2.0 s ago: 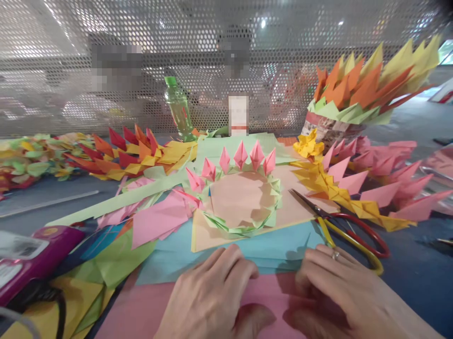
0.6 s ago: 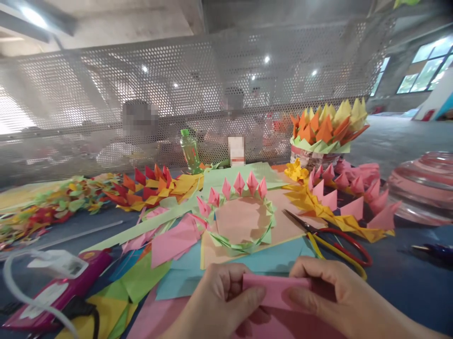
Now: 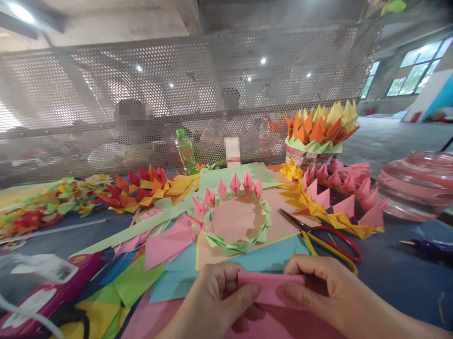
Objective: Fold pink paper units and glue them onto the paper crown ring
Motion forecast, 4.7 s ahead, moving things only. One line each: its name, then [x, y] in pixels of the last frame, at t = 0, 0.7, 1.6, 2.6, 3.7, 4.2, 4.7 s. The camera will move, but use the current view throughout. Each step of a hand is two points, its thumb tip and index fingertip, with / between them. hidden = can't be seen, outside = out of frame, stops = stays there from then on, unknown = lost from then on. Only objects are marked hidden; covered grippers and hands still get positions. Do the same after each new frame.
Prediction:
small pink folded paper: [271, 288] [270, 289] [286, 315] [287, 315] [286, 295] [268, 313] [263, 292]
left hand: [266, 283]/[260, 300] [267, 284]/[260, 302] [272, 311]/[277, 330] [282, 330]/outside [266, 298]/[248, 316] [273, 328]/[264, 298] [273, 305]/[242, 314]
right hand: [275, 291]/[292, 301] [276, 288]/[294, 300] [285, 327]/[280, 331] [284, 328]/outside [291, 303]/[309, 315] [287, 326]/[310, 330] [282, 310]/[299, 314]

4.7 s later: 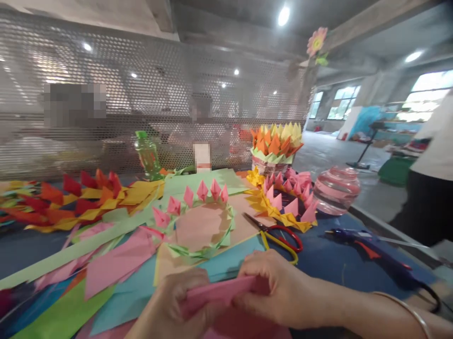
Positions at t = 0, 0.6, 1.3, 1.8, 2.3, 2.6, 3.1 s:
small pink folded paper: [221, 295] [191, 286] [220, 298] [223, 293] [218, 306] [217, 312] [219, 305]
left hand: [229, 304]/[200, 322] [201, 288]/[184, 314] [209, 304]/[187, 330] [211, 299]/[202, 308] [218, 297]/[201, 334] [212, 310]/[213, 312] [196, 313]/[216, 283]
right hand: [235, 307]/[250, 306] [242, 264]/[252, 276] [227, 303]/[225, 297] [230, 297]/[225, 278] [231, 287]/[235, 298] [239, 281]/[234, 298] [236, 300]/[233, 328]

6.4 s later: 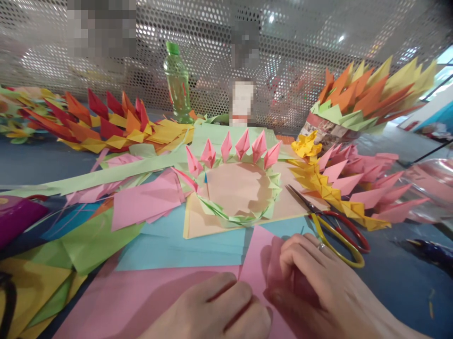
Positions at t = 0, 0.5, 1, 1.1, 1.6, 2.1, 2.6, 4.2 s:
small pink folded paper: [263, 271] [262, 272] [267, 277] [267, 279] [265, 285] [262, 288] [263, 286] [256, 282]
right hand: [270, 285]/[287, 286] [267, 289]/[283, 284] [293, 273]/[293, 290] [296, 276]/[292, 291] [301, 285]/[292, 305] outside outside outside/[252, 334]

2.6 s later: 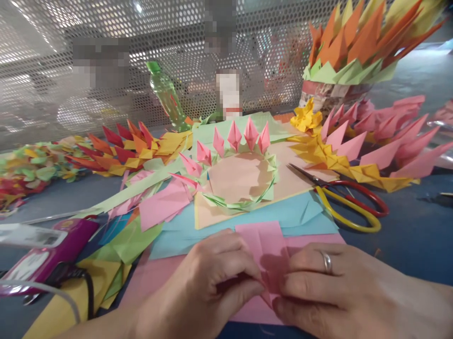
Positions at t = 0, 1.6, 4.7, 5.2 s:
left hand: [264, 277]/[262, 290] [252, 274]/[259, 264] unknown
right hand: [298, 321]/[268, 311] [276, 318]/[264, 299] [277, 255]/[280, 256] [297, 227]/[266, 217]

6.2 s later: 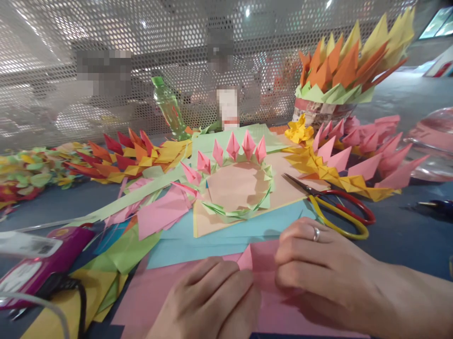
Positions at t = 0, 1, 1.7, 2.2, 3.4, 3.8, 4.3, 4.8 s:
small pink folded paper: [263, 278] [261, 268] [263, 259] [263, 261] [264, 258] [264, 256] [257, 257] [259, 257]
left hand: [237, 293]/[259, 298] [239, 273]/[264, 271] [255, 280]/[266, 291] [253, 284]/[264, 299] [255, 268]/[261, 283] [254, 270]/[271, 273] unknown
right hand: [292, 272]/[285, 289] [286, 293]/[283, 308] [281, 289]/[280, 303] [315, 293]/[289, 317] [310, 309]/[268, 302] [306, 314]/[287, 316] [296, 309]/[279, 314] [302, 309]/[278, 316]

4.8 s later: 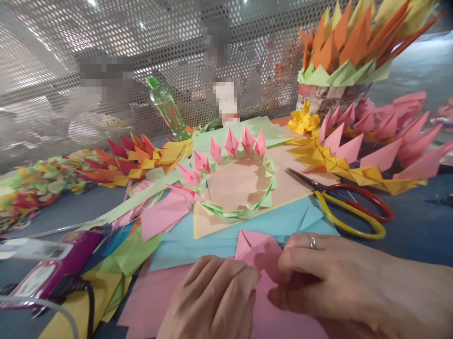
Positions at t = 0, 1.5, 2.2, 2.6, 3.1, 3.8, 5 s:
left hand: [236, 284]/[255, 283] [247, 273]/[250, 295] [255, 276]/[256, 291] [251, 277]/[251, 293] [254, 280]/[257, 301] [255, 279]/[251, 294] [247, 282]/[262, 298]
right hand: [307, 318]/[280, 324] [305, 325]/[278, 321] [305, 317]/[273, 306] [314, 325]/[290, 321] [315, 330]/[294, 328] [310, 316]/[298, 329] [295, 310]/[281, 319]

